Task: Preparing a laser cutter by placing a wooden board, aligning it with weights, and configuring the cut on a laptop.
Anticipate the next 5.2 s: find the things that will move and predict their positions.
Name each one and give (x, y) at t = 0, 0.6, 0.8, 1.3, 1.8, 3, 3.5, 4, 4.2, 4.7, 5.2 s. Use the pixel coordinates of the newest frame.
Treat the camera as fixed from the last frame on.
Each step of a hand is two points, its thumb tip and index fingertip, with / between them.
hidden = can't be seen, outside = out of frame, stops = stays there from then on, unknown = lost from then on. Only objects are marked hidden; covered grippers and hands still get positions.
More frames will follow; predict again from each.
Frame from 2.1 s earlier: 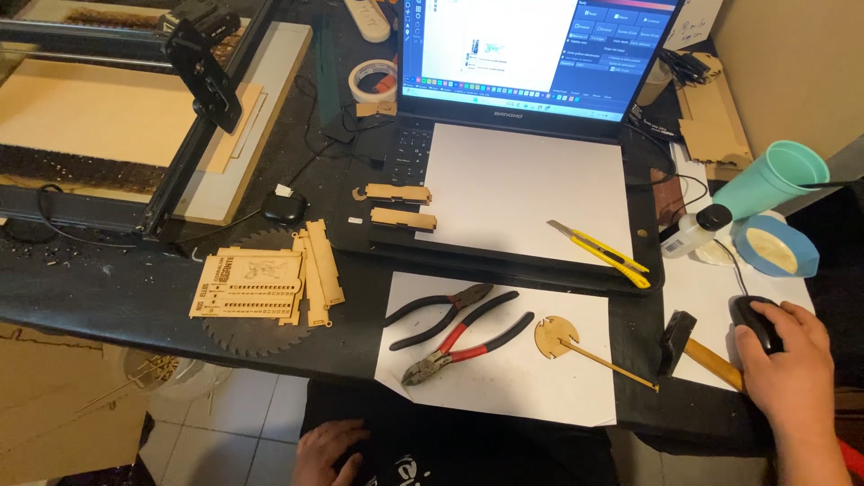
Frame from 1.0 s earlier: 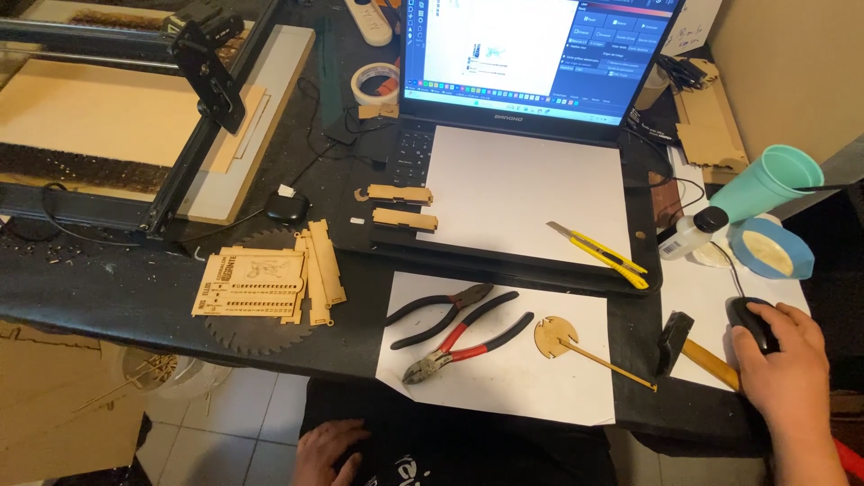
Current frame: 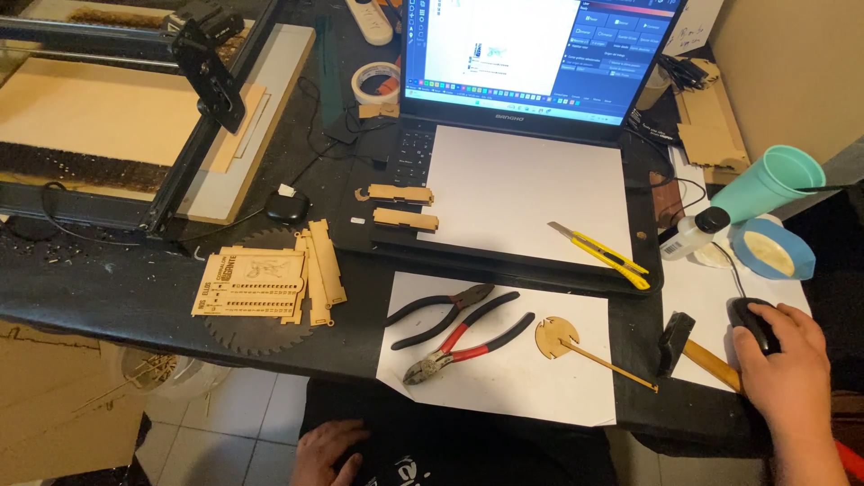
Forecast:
left hand: (360, 455)/(369, 433) (361, 455)/(369, 434) (360, 455)/(368, 432) (362, 457)/(368, 434) (362, 455)/(369, 434) (362, 454)/(368, 436) (362, 456)/(355, 407) (361, 457)/(364, 425) stops

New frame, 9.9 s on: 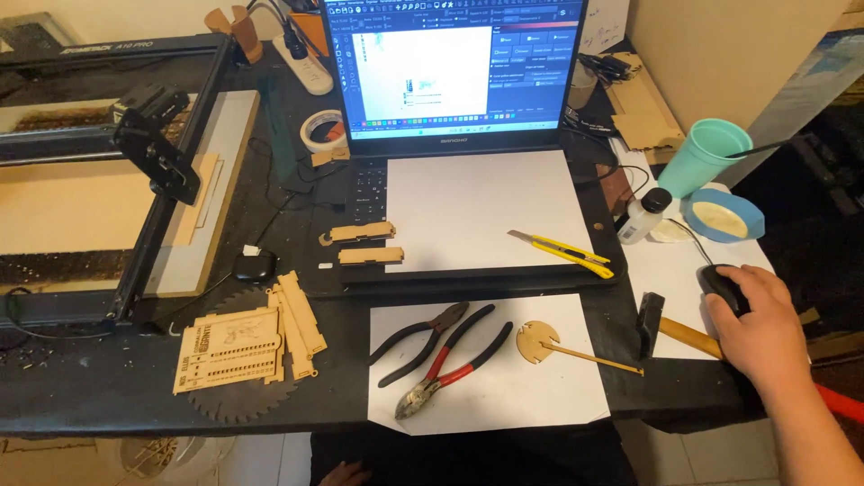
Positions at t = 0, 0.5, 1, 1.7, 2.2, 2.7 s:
black wired computer mouse: (724, 289) (726, 290) (727, 291) (735, 291) (746, 293) (746, 292)
left hand: outside/(375, 470) outside/(375, 473) outside/(365, 485) outside/(367, 471) unknown

